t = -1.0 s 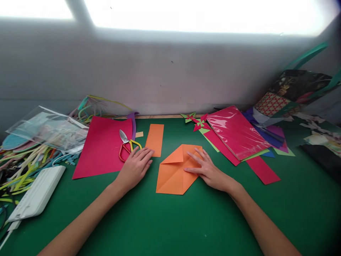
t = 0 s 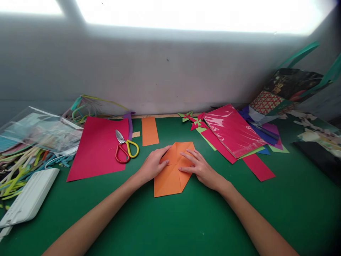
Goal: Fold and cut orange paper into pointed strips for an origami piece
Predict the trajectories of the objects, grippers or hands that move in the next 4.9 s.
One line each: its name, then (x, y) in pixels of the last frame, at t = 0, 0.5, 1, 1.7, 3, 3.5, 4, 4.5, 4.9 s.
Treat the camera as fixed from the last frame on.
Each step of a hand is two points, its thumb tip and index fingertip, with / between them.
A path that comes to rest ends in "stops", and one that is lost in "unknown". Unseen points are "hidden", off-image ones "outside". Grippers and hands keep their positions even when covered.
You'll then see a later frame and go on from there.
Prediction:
folded orange origami paper: (174, 168) (175, 157) (176, 163) (175, 163) (169, 159) (170, 159) (170, 159) (170, 162) (169, 163)
left hand: (168, 159)/(171, 146) (166, 153)/(168, 145) (166, 152)/(164, 141) (170, 157)/(170, 157) (165, 177)/(172, 173) (161, 169)/(164, 169) (161, 170)/(164, 170) (164, 185)/(168, 178) (168, 196)/(173, 182)
right hand: (195, 166)/(179, 169) (191, 149)/(189, 141) (188, 152)/(186, 155) (188, 152)/(186, 157) (177, 176)/(173, 169) (184, 167)/(183, 170) (184, 169)/(183, 171) (181, 184)/(176, 176) (181, 181)/(173, 179)

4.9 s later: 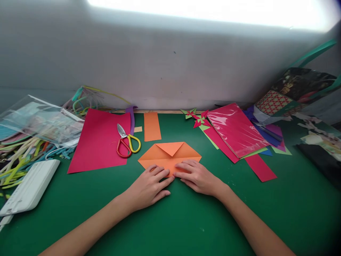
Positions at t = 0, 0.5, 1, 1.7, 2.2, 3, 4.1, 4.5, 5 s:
left hand: (169, 193)/(174, 179) (168, 192)/(174, 179) (168, 191)/(174, 179) (152, 189)/(159, 181) (163, 184)/(168, 176) (168, 170)/(172, 165) (166, 187)/(172, 176) (165, 192)/(173, 178) (164, 192)/(173, 178)
right hand: (183, 178)/(174, 175) (190, 180)/(181, 178) (184, 187)/(176, 167) (182, 187)/(172, 174) (183, 186)/(172, 174) (182, 165)/(178, 165) (184, 181)/(178, 174) (181, 183)/(175, 179) (192, 181)/(185, 179)

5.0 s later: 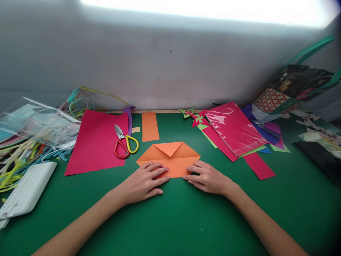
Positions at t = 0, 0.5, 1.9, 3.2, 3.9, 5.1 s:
left hand: (163, 192)/(171, 178) (163, 192)/(170, 180) (146, 191)/(156, 182) (162, 176)/(170, 172) (168, 169)/(171, 164) (164, 160)/(170, 160)
right hand: (190, 181)/(184, 178) (185, 171)/(186, 173) (176, 172)/(182, 174) (179, 176)/(176, 170) (183, 164)/(183, 167) (182, 158)/(181, 161)

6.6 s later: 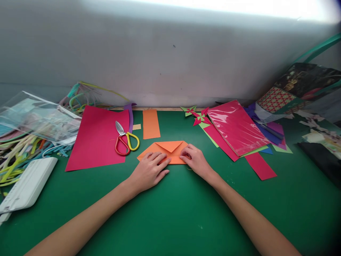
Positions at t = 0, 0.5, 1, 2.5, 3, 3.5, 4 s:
left hand: (167, 171)/(171, 161) (169, 172)/(171, 160) (169, 172)/(172, 161) (176, 175)/(172, 160) stops
right hand: (182, 156)/(182, 158) (182, 156)/(182, 158) (181, 156)/(182, 158) (182, 156)/(181, 159) (182, 156)/(182, 159) (191, 154)/(185, 152) (179, 178)/(178, 161)

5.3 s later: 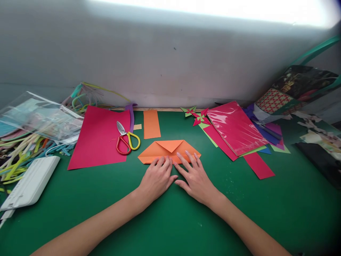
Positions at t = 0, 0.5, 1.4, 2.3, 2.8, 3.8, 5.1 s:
right hand: (176, 180)/(173, 164) (173, 182)/(170, 160) (180, 181)/(183, 163) (188, 176)/(188, 163) (183, 181)/(182, 162) (174, 169)/(170, 159) (176, 177)/(172, 157)

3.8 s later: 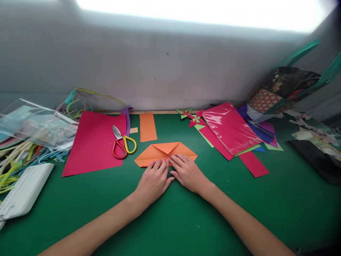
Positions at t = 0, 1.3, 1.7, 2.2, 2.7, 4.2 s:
left hand: (172, 176)/(170, 162) (173, 177)/(169, 162) (173, 176)/(169, 161) (172, 178)/(170, 163) (172, 180)/(169, 165) (155, 185)/(154, 170)
right hand: (171, 171)/(167, 161) (173, 179)/(169, 159) stops

